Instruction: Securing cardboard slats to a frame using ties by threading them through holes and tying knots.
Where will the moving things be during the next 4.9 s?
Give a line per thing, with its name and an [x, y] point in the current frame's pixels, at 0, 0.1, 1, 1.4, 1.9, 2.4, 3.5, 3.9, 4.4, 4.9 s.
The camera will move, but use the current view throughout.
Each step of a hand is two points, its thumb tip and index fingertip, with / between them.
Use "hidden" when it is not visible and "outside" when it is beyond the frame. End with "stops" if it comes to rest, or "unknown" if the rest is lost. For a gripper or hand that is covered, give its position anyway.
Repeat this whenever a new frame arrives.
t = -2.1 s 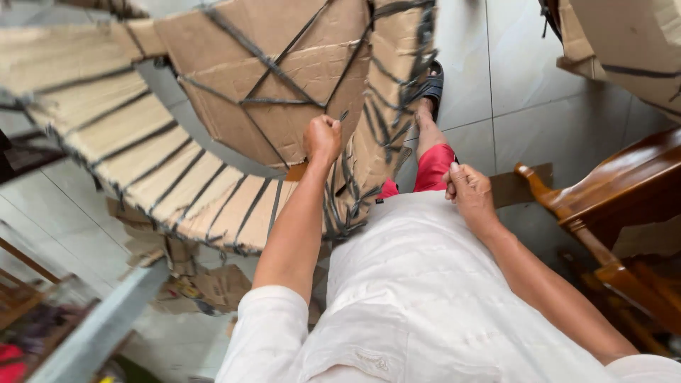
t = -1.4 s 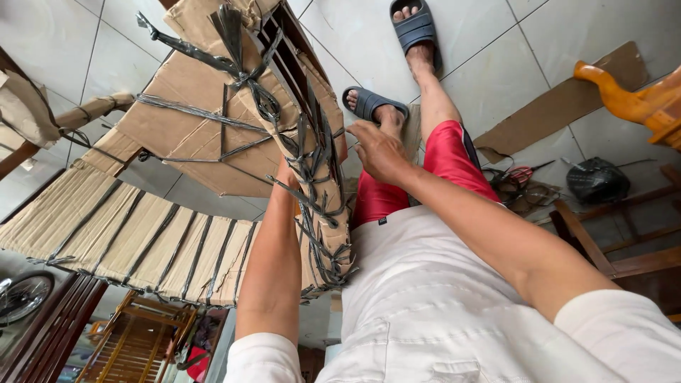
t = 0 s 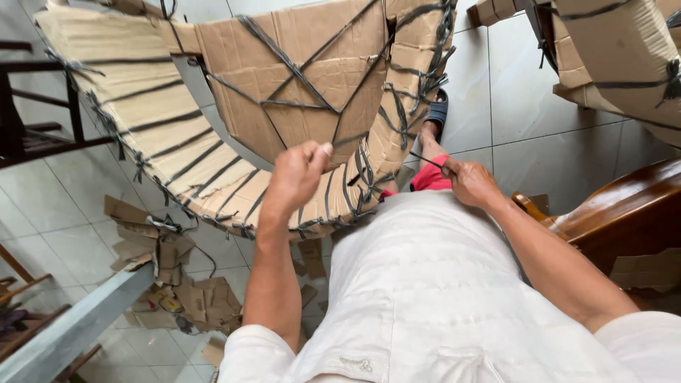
dark gray plastic tie strip: [419, 156] [419, 160] [406, 183] [421, 185] [405, 180] [394, 169] [415, 160] [414, 156] [391, 150] [390, 151]
left hand: [328, 150]/[329, 168] [310, 132]/[317, 155] [367, 131]/[378, 132] [413, 198]/[411, 178] [406, 181]/[413, 178] [400, 172]/[400, 175] [393, 144]/[392, 152] [397, 148]/[395, 156] [395, 149]/[396, 157] [387, 139]/[387, 152]
right hand: [450, 174]/[442, 172] [450, 174]/[442, 171] [441, 194]/[436, 201] [448, 200]/[446, 208] [410, 194]/[409, 197] [408, 166]/[408, 179] [468, 168]/[458, 180] [466, 167]/[468, 147] [394, 174]/[395, 150] [392, 170]/[399, 160]

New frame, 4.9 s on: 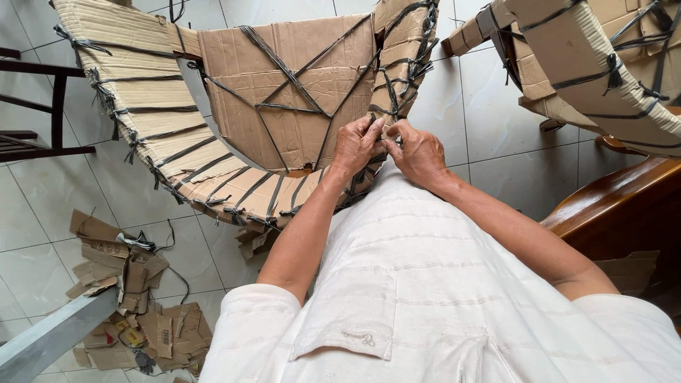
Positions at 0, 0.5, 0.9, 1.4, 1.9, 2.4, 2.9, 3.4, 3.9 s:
dark gray plastic tie strip: [383, 128] [384, 128] [381, 123] [383, 125] [383, 143] [383, 140] [395, 143] stops
left hand: [380, 118]/[379, 132] [382, 114]/[381, 130] [381, 112]/[382, 132] [385, 113]/[385, 123] [390, 161]/[382, 142] [370, 137]/[367, 149] [386, 135]/[380, 153] [376, 122]/[381, 126] [383, 136]/[370, 140]
right hand: [385, 143]/[391, 134] [389, 139]/[392, 141] [388, 141]/[381, 134] [389, 147]/[391, 150] [389, 140]/[386, 145] [399, 135]/[401, 140] [413, 145]/[413, 153] [419, 146]/[418, 155] [425, 145]/[425, 154]

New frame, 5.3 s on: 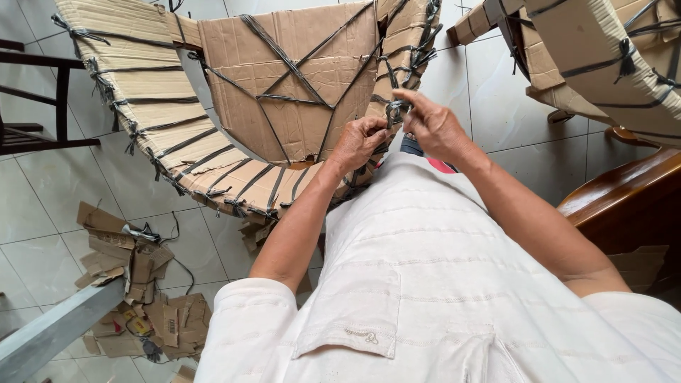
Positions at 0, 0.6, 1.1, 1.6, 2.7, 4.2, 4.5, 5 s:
dark gray plastic tie strip: [394, 112] [384, 121] [378, 112] [387, 111] [384, 117] [390, 129] stops
left hand: [391, 130]/[396, 126] [387, 125]/[389, 126] [386, 119]/[387, 123] [384, 116]/[386, 116] [381, 133]/[379, 107] [377, 132]/[373, 133] [374, 137]/[371, 132] [372, 169]/[359, 142]
right hand: [407, 116]/[393, 97] [394, 124]/[395, 130] [391, 127]/[391, 127] [389, 121]/[395, 125] [391, 127]/[388, 124] [404, 122]/[413, 132] [411, 125]/[417, 131] [465, 189]/[468, 192]

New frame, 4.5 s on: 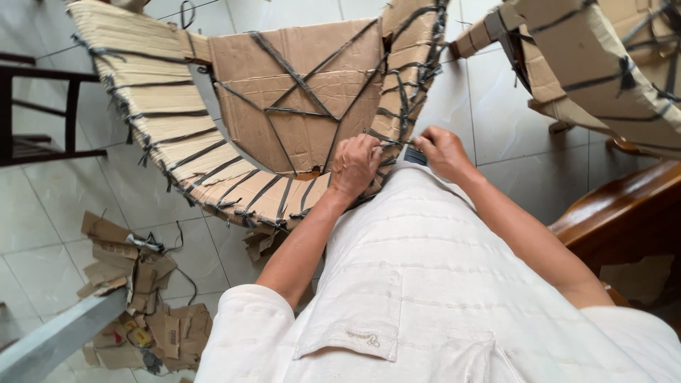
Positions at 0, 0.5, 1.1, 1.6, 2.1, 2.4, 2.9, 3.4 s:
left hand: [380, 150]/[378, 146] [379, 181]/[365, 155] [383, 179]/[370, 151] [400, 174]/[403, 146] [512, 157]/[523, 151] [550, 132]/[549, 124] [648, 40]/[569, 46] [574, 61]/[548, 69]
right hand: [416, 138]/[422, 144] [468, 200]/[472, 203] [456, 223]/[453, 224] [470, 235]/[467, 236] [504, 241]/[498, 242] [501, 246]/[496, 245] [518, 247]/[512, 246] outside

